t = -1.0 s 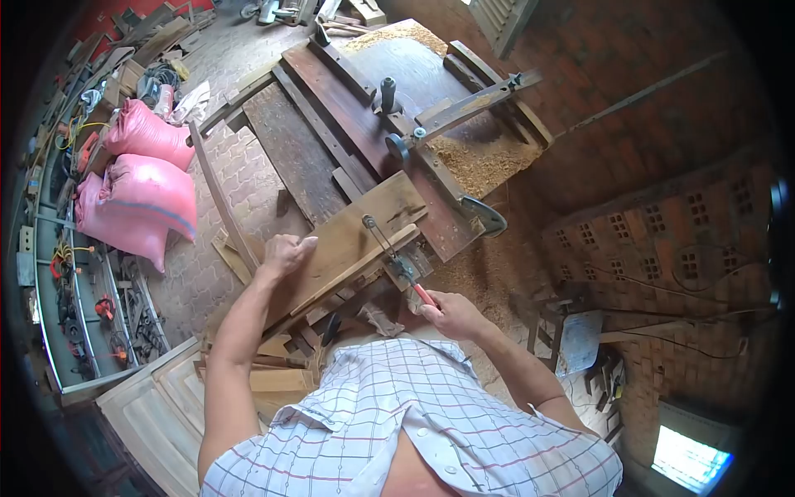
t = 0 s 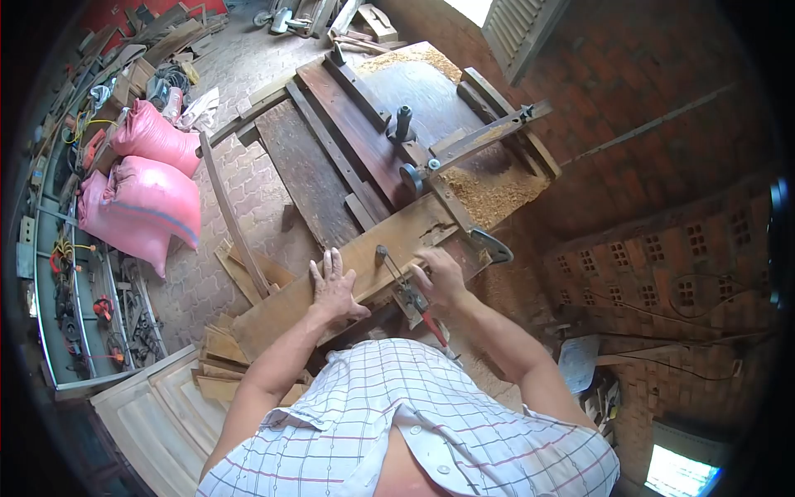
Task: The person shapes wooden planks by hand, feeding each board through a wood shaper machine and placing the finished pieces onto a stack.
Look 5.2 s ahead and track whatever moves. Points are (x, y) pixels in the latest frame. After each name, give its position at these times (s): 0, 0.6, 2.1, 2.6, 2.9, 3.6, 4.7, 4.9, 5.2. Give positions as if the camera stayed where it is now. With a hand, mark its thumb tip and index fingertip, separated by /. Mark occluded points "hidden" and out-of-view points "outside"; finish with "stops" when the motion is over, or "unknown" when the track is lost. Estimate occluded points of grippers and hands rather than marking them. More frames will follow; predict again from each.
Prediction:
long wooden plank: (345, 273) (319, 207) (303, 174) (291, 154) (278, 147) (264, 157) (251, 397) (189, 381) (171, 334)
red-handled toggle clamp: (410, 296) (410, 296) (410, 296) (410, 296) (332, 183) (358, 180) (376, 253) (377, 258) (354, 278)
wooden sliding carriage: (366, 308) (337, 263) (325, 229) (310, 202) (296, 185) (298, 188) (283, 270) (286, 272) (292, 268)
left hand: (371, 310)/(348, 276) (332, 243)/(317, 220) (308, 202)/(296, 184) (299, 183)/(287, 164) (292, 163)/(275, 147) (264, 153)/(252, 149) (263, 419)/(268, 418) (209, 413)/(219, 415) (162, 349)/(170, 329)
right hand: (410, 271)/(415, 255) (352, 177)/(355, 166) unknown

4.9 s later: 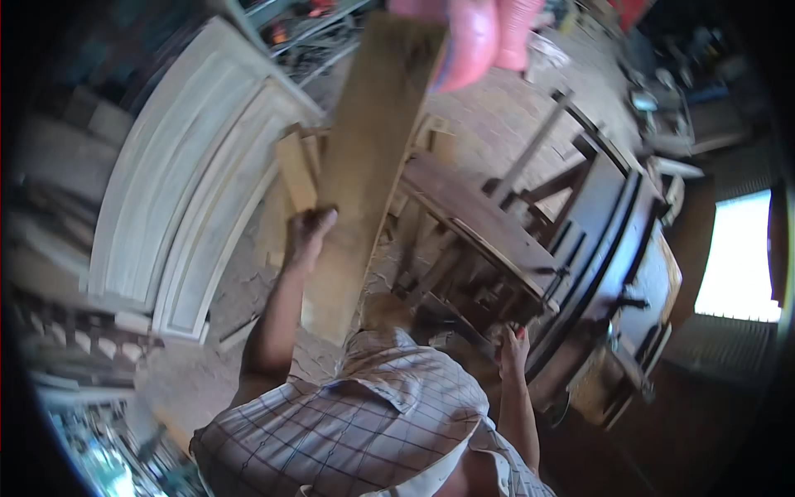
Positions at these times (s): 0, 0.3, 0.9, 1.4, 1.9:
long wooden plank: (363, 174) (468, 171) (502, 420) (530, 406) (538, 394)
wooden sliding carriage: (478, 226) (508, 252) (495, 245) stops
left hand: (333, 214)/(330, 224) (456, 167)/(462, 160) (491, 436)/(478, 437) (532, 399)/(513, 399) (572, 351)/(553, 353)
right hand: (508, 326)/(515, 320) (513, 366)/(539, 350) (443, 482)/(434, 485) (485, 457)/(478, 458) (478, 460)/(479, 452)

